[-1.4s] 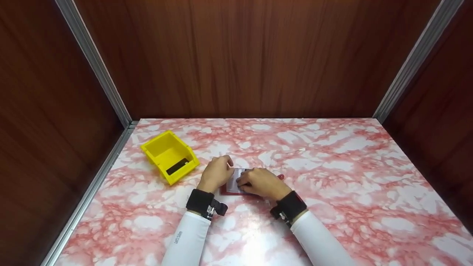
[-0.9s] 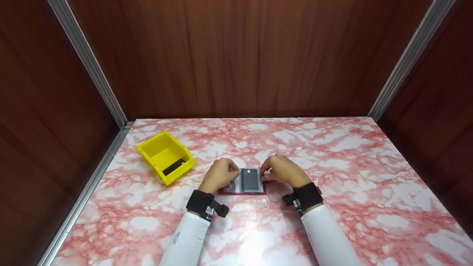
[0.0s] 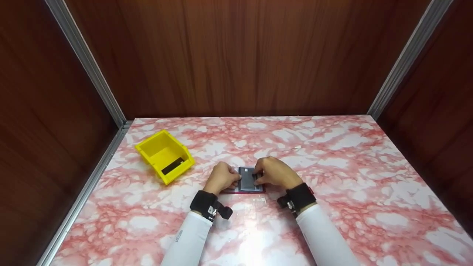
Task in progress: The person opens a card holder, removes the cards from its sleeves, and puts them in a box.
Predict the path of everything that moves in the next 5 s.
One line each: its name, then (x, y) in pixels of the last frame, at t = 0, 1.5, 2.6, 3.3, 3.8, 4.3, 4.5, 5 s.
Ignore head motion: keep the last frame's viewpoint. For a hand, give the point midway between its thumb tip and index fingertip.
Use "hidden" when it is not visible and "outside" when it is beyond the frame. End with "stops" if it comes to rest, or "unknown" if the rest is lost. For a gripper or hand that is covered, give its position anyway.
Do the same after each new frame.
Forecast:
black chip card: (248, 179) (248, 179) (241, 179) stops

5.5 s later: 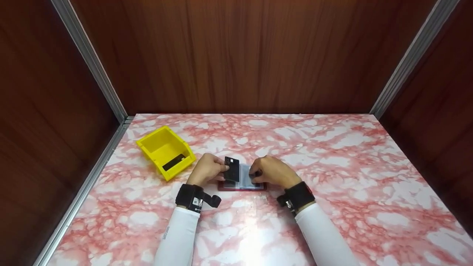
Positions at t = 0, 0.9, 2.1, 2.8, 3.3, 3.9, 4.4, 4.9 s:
black chip card: (231, 169) (174, 147) (179, 154) (182, 156) (172, 160) stops
left hand: (231, 165) (173, 139) (171, 147) (178, 150) (178, 140) (231, 162) (233, 175) (233, 175)

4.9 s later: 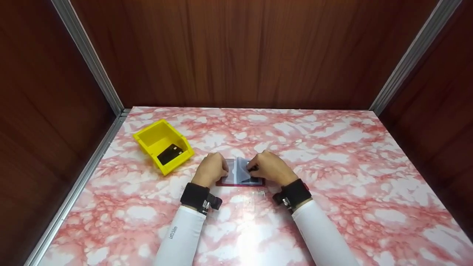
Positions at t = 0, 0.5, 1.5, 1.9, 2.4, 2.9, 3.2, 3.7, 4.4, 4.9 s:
left hand: (231, 170) (227, 160) (235, 163) (242, 167) stops

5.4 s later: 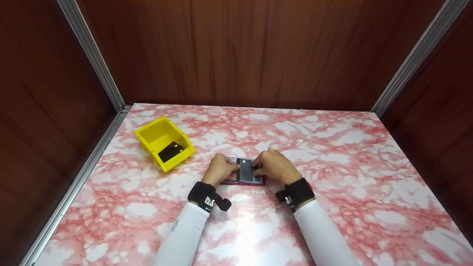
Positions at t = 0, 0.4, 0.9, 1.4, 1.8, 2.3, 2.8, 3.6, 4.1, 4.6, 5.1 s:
black chip card: (245, 170) (241, 169) (241, 169) (243, 169) (243, 169) (240, 169) (241, 169) (235, 165) (234, 163) (225, 156) (206, 148)
left hand: (242, 165) (239, 164) (240, 165) (241, 165) (242, 165) (241, 163) (241, 164) (237, 160) (236, 158) (226, 150) (206, 141)

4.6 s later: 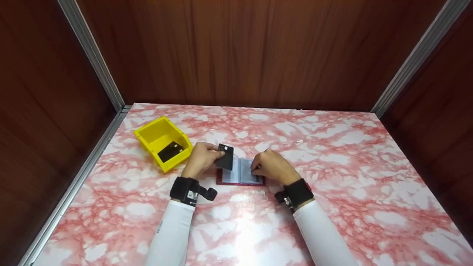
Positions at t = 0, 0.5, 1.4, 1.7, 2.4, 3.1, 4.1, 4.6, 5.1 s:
black chip card: (225, 157) (205, 149) (171, 138) (175, 143) (180, 147) (181, 147) (173, 150) (168, 151) (168, 151)
left hand: (226, 150) (206, 141) (172, 131) (176, 137) (178, 145) (178, 145) (195, 135) (229, 163) (229, 165)

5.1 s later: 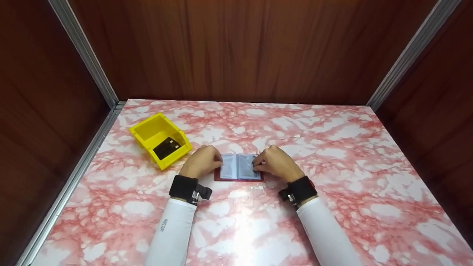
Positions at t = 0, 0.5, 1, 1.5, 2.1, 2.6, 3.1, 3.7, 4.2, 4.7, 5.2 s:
left hand: (227, 162) (226, 161) (225, 161) (219, 157) (220, 157) (224, 153) (236, 158) (239, 161) stops
right hand: (256, 166) (247, 167) (235, 164) (226, 157) (225, 165) (250, 157) (258, 165) stops

